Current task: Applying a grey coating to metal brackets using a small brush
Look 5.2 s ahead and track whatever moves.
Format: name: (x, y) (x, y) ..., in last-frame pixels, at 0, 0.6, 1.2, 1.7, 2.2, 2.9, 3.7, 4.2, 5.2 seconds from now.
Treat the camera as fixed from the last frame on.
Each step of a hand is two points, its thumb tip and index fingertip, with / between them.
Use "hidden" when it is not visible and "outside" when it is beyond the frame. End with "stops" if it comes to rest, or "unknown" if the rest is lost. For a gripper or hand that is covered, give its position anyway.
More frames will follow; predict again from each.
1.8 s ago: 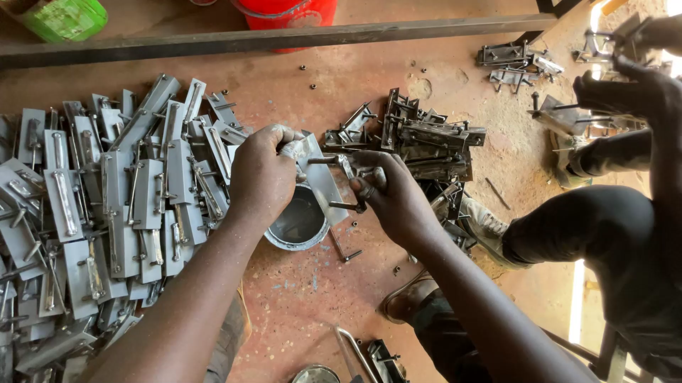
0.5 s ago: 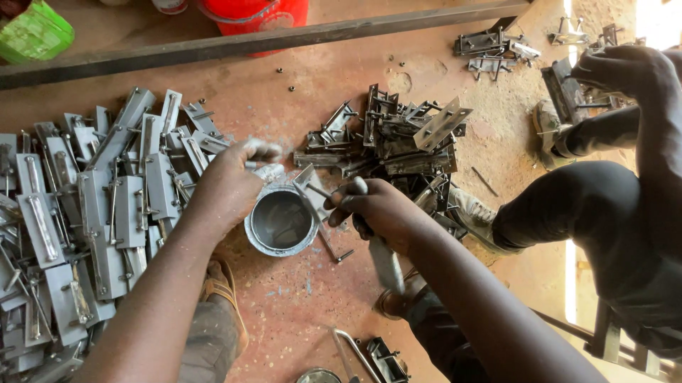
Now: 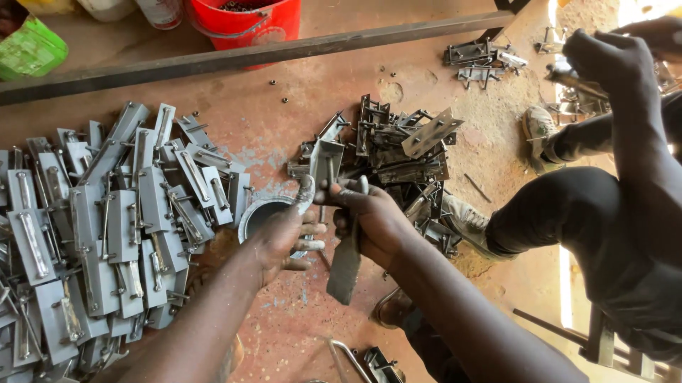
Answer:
small paint brush: (348, 250) (339, 260) (348, 239) (312, 220) (301, 225) (304, 225) (408, 130) (396, 140) (369, 173)
metal angle bracket: (325, 165) (311, 173) (270, 210) (259, 219) (259, 221) (252, 217) (308, 169) (263, 144) (234, 126)
steel U-bolt: (330, 186) (317, 199) hidden hidden hidden hidden (314, 206) (283, 138) (262, 121)
left hand: (313, 187)/(311, 217) (326, 186)/(334, 208) (268, 226)/(244, 231) (263, 227)/(219, 231) (257, 226)/(226, 229) (256, 212)/(220, 229) (298, 184)/(323, 214) (284, 199)/(232, 134) (262, 175)/(202, 115)
right hand: (332, 190)/(327, 191) (315, 199)/(310, 200) (338, 197)/(339, 220) (308, 220)/(313, 211) (308, 229)/(303, 220) (312, 234)/(305, 221) (422, 121)/(422, 130) (424, 123)/(412, 135) (381, 155)/(380, 162)

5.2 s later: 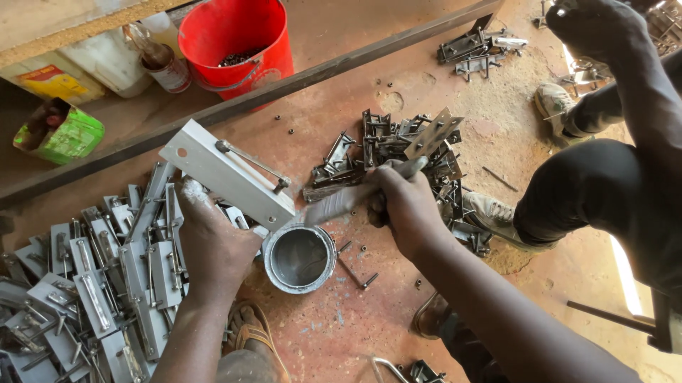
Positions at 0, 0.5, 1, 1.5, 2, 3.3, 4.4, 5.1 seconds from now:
small paint brush: (362, 191) (349, 182) (356, 188) (344, 190) (354, 183) (381, 169) (389, 246) (377, 222)
metal angle bracket: (228, 176) (230, 175) (226, 175) (216, 172) (232, 176) (256, 189) (266, 195) (297, 195)
steel U-bolt: (253, 165) (256, 165) (253, 168) (241, 163) (255, 162) (283, 178) (282, 191) hidden
steel U-bolt: (355, 270) (355, 270) (355, 270) (355, 270) (355, 270) (355, 270) hidden (338, 184)
left hand: (262, 213)/(198, 172) (277, 210)/(197, 167) (273, 208)/(202, 166) (271, 205)/(194, 170) (263, 226)/(206, 180) (285, 218)/(235, 192) (281, 241)/(245, 197) (302, 243)/(274, 186)
right hand: (370, 173)/(371, 179) (368, 163)/(370, 176) (361, 167)/(360, 183) (357, 172)/(357, 185) (361, 165)/(366, 178) (358, 184)/(358, 181) (369, 236)/(365, 232) (344, 189)/(343, 191)

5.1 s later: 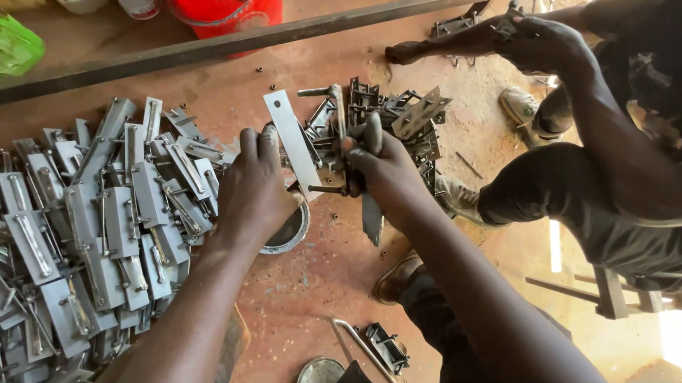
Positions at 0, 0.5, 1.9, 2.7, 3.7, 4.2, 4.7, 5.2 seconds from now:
small paint brush: (372, 181) (360, 191) hidden hidden (397, 211) (399, 223) (402, 241) (356, 256)
metal angle bracket: (292, 145) (297, 151) (308, 186) outside hidden hidden hidden hidden
steel U-bolt: (337, 138) (323, 149) hidden hidden hidden hidden hidden hidden
metal angle bracket: (421, 113) (421, 113) (421, 113) (421, 113) (421, 113) (424, 112) (352, 175) (259, 223)
steel U-bolt: hidden hidden hidden hidden hidden hidden (311, 129) (319, 157)
left hand: (291, 195)/(269, 131) (294, 195)/(275, 134) (289, 198)/(299, 181) outside (338, 279)/(319, 263) (314, 252)/(288, 246) (218, 202)/(281, 213) (255, 186)/(268, 198)
right hand: (344, 144)/(342, 146) (323, 152)/(323, 156) (317, 211)/(303, 164) (261, 268)/(266, 252) (385, 171)/(386, 181) (405, 137)/(410, 132) (374, 207)/(370, 200) (309, 224)/(313, 223)

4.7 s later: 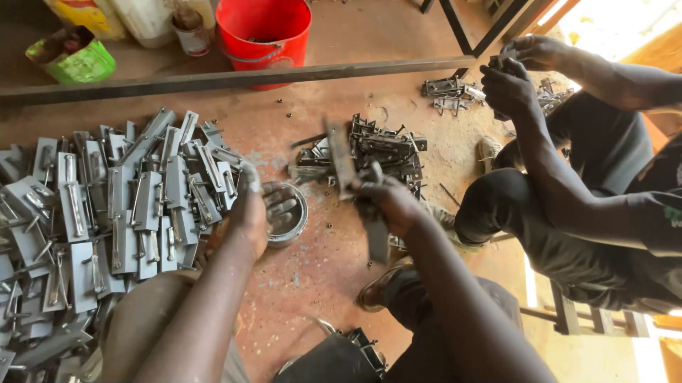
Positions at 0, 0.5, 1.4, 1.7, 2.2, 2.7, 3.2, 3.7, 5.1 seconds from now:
small paint brush: (376, 218) (339, 227) (354, 235) (338, 210) (346, 213) (353, 201) (336, 193) (287, 186) (337, 131)
metal angle bracket: (341, 160) (269, 179) (270, 186) (282, 191) (306, 200) (331, 161) (289, 132) (233, 103) (302, 124)
steel U-bolt: (314, 144) (318, 169) (325, 208) (331, 229) (307, 267) stops
left hand: (240, 163)/(284, 186) (269, 153)/(276, 170) (256, 169)/(250, 167) (279, 173)/(275, 169) (307, 199)/(307, 188) (312, 169)/(311, 166) (259, 129)/(261, 126) (234, 113)/(240, 108) (272, 140)/(279, 129)
right hand: (356, 189)/(353, 185) (304, 196)/(308, 198) (324, 209)/(324, 207) (330, 208)/(336, 220) (325, 175)/(328, 178) (360, 155)/(358, 160) (341, 163)/(342, 170) (269, 202)/(264, 199) (366, 116)/(355, 126)

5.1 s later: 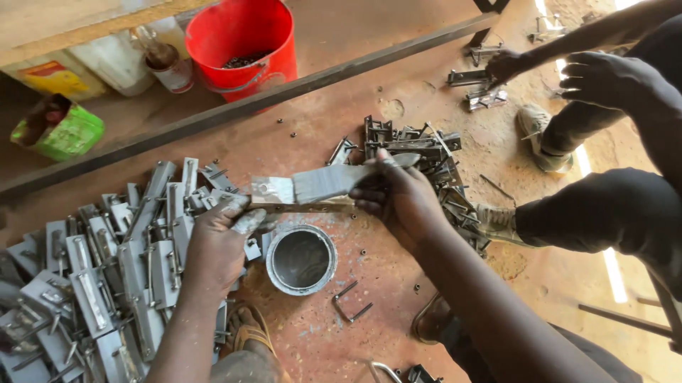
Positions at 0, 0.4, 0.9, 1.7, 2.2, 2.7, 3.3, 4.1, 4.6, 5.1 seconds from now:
small paint brush: (346, 179) (334, 174) (364, 161) (314, 173) (360, 152) (304, 178) (296, 187) (303, 182) (356, 155) (368, 167)
metal angle bracket: (298, 196) (282, 192) (256, 184) (289, 194) (258, 197) (273, 208) (270, 203) (277, 204) (268, 190) (265, 198)
left hand: (268, 213)/(273, 196) (250, 210)/(253, 192) (216, 208)/(218, 189) (253, 211)/(263, 201) (214, 210)/(223, 203) (246, 209)/(254, 207) (241, 205)/(251, 200) (242, 207)/(249, 201) (215, 211)/(227, 203) (221, 205)/(229, 196)
right hand: (380, 154)/(367, 167) (362, 148)/(359, 158) (389, 137)/(389, 150) (339, 154)/(335, 162) (382, 134)/(379, 141) (321, 160)/(319, 168) (309, 170)/(307, 174) (319, 165)/(319, 167) (370, 138)/(370, 143) (374, 147)/(380, 150)

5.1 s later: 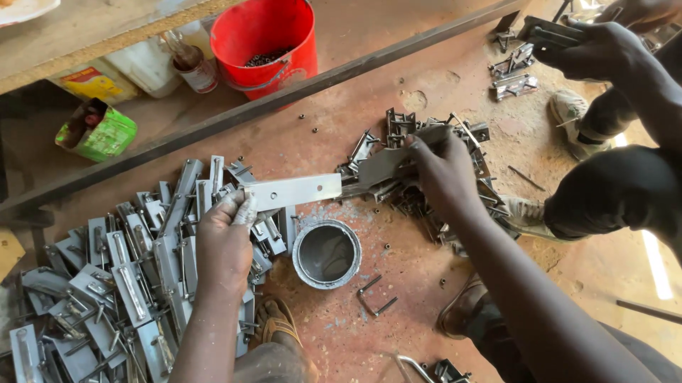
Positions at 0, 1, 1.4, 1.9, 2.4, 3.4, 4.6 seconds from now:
small paint brush: (396, 159) (411, 168) (399, 170) (393, 171) (378, 171) (332, 180) (346, 171)
metal angle bracket: (293, 191) (313, 201) (290, 244) (291, 237) (257, 205) (289, 199) (286, 200)
left hand: (252, 199)/(258, 190) (273, 207)/(280, 195) (264, 254)/(280, 243) (263, 249)/(275, 238) (212, 223)/(212, 216) (237, 199)/(242, 193) (230, 198)/(238, 195)
right hand: (402, 139)/(408, 141) (419, 146)/(421, 153) (395, 146)/(400, 157) (395, 146)/(400, 162) (386, 149)/(386, 154) (343, 172)/(345, 165) (360, 161)/(359, 158)

